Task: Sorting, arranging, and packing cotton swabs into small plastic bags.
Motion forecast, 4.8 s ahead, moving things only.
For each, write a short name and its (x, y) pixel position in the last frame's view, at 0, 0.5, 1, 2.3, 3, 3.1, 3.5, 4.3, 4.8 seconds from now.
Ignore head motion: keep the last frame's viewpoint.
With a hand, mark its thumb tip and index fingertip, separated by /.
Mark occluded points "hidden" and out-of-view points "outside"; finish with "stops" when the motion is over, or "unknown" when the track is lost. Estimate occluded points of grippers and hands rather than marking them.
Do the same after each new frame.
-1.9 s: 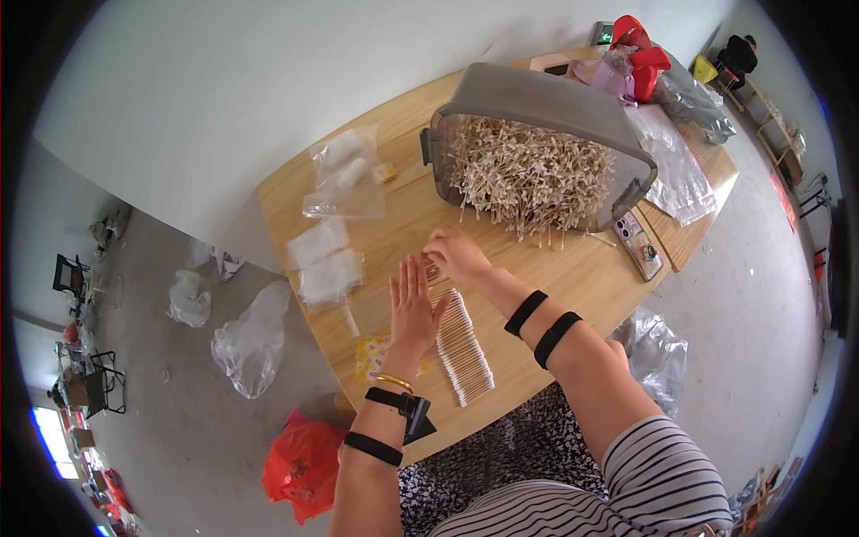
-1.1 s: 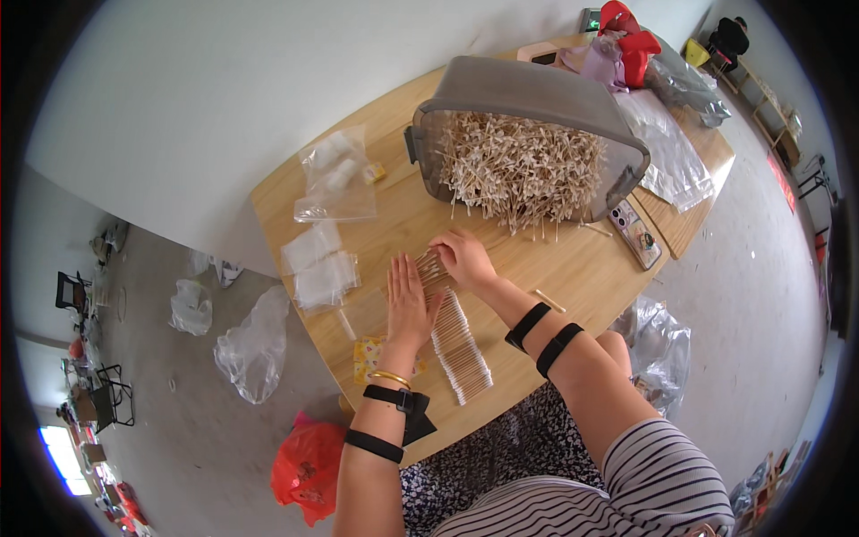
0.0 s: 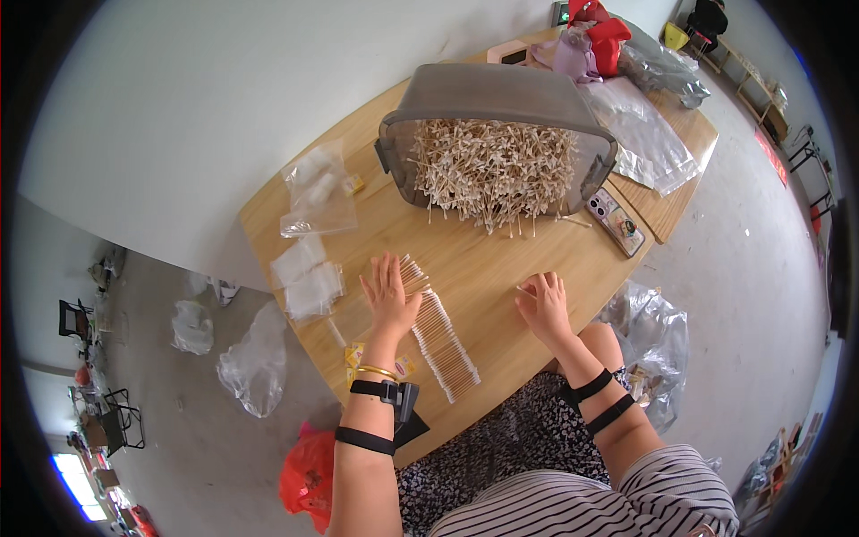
left hand: (418, 289)/(395, 256) (417, 292)/(412, 291) (430, 278)/(393, 252) (387, 295)/(367, 278) (393, 306)/(367, 281) (425, 310)/(391, 282) (450, 315)/(413, 286) (458, 431)/(438, 411) (459, 428)/(439, 403)
right hand: (521, 301)/(527, 287) (519, 294)/(524, 290) (519, 294)/(524, 291) (398, 262)/(395, 258) (459, 268)/(451, 249) (479, 286)/(473, 263) (487, 304)/(492, 273) (505, 359)/(506, 341) (509, 367)/(510, 351)

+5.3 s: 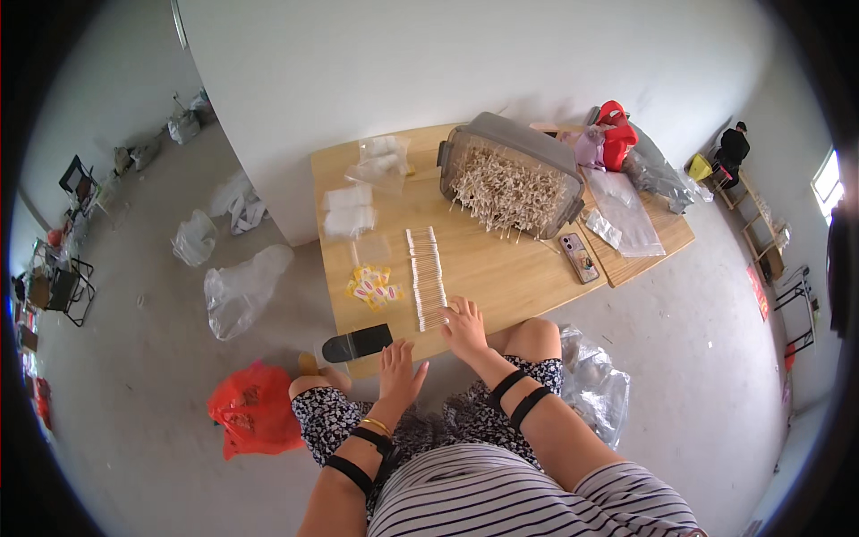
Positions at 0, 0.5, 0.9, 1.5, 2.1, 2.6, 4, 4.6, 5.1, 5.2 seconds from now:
small bunch of cotton swabs: hidden (432, 319) (434, 319) (437, 323) (437, 325) (437, 327) hidden (427, 330) (392, 337) (385, 338)
yellow paper label: hidden hidden hidden hidden hidden hidden (354, 280) (370, 295) (367, 340) (370, 339)
left hand: (425, 365)/(412, 345) (436, 354)/(420, 326) (442, 346)/(428, 317) (442, 350)/(429, 319) unknown
right hand: (446, 326)/(440, 311) (443, 314)/(434, 305) (444, 316)/(434, 307) (456, 324)/(447, 307) (470, 328)/(465, 312) (454, 338)/(454, 312) unknown

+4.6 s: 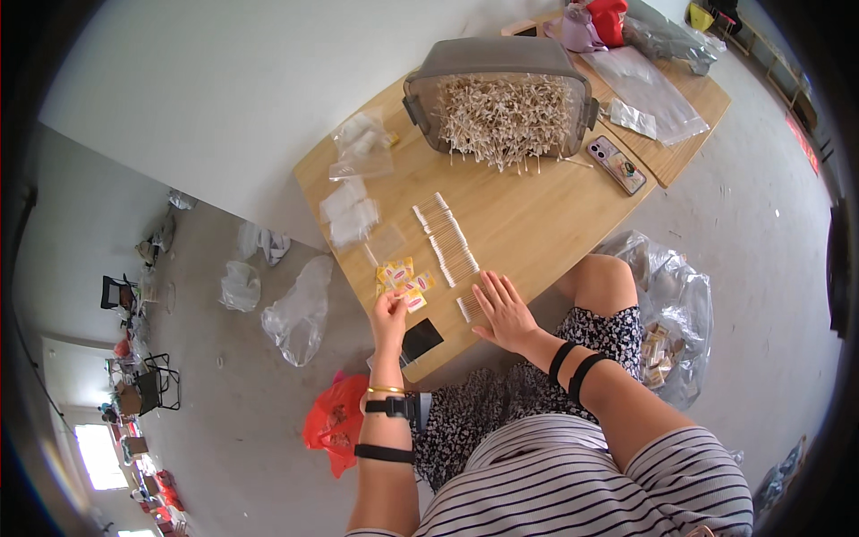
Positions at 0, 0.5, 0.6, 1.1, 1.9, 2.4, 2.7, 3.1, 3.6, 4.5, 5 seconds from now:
small bunch of cotton swabs: (471, 306) (438, 324) (432, 328) (432, 328) (432, 327) (416, 342) (411, 345) (406, 350) (404, 352) (393, 357) (390, 360)
small bunch of cotton swabs: hidden hidden hidden hidden hidden hidden hidden hidden hidden (458, 267) (468, 281)
yellow paper label: (401, 291) (417, 335) (420, 332) (422, 326) (430, 326) (413, 341) (409, 345) (405, 350) (403, 352) (391, 357) (389, 360)
flat black packing plate: (416, 342) (416, 342) (416, 342) (416, 342) (409, 343) (404, 348) stops
small clear plastic bag: (380, 364) (380, 364) (380, 364) (380, 364) (391, 355) (402, 348) (403, 350) (398, 355) (396, 356) (385, 362) (385, 363)
left hand: (408, 298)/(403, 294) (412, 338)/(411, 341) (413, 335)/(414, 338) (426, 327)/(423, 337) (405, 349)/(395, 353) (402, 348)/(398, 353) (403, 350)/(398, 354) (385, 354)/(366, 354) (401, 349)/(388, 351) (445, 332)/(437, 326) (487, 303)/(455, 278)

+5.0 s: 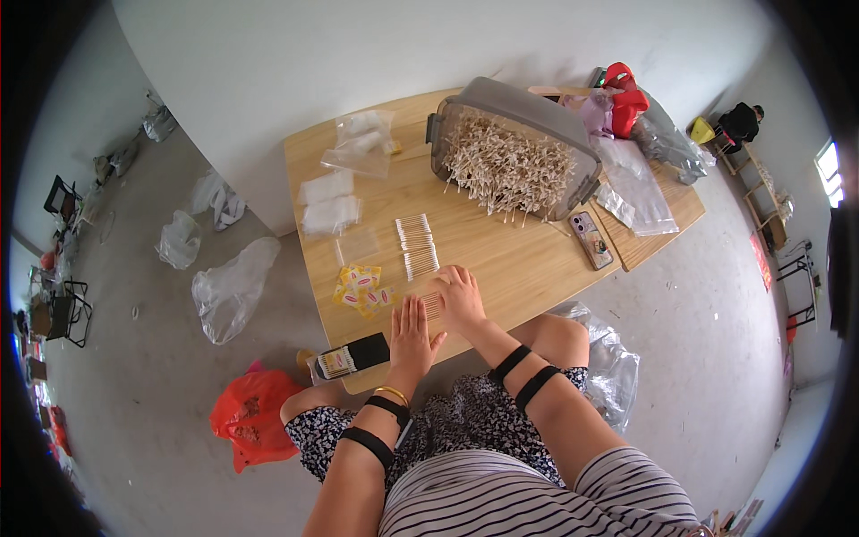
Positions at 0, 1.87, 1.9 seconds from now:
left hand: (443, 333)/(419, 300) (431, 323)/(421, 298) (429, 322)/(421, 298)
right hand: (441, 294)/(431, 283) (424, 335)/(436, 294) (423, 336)/(435, 294)

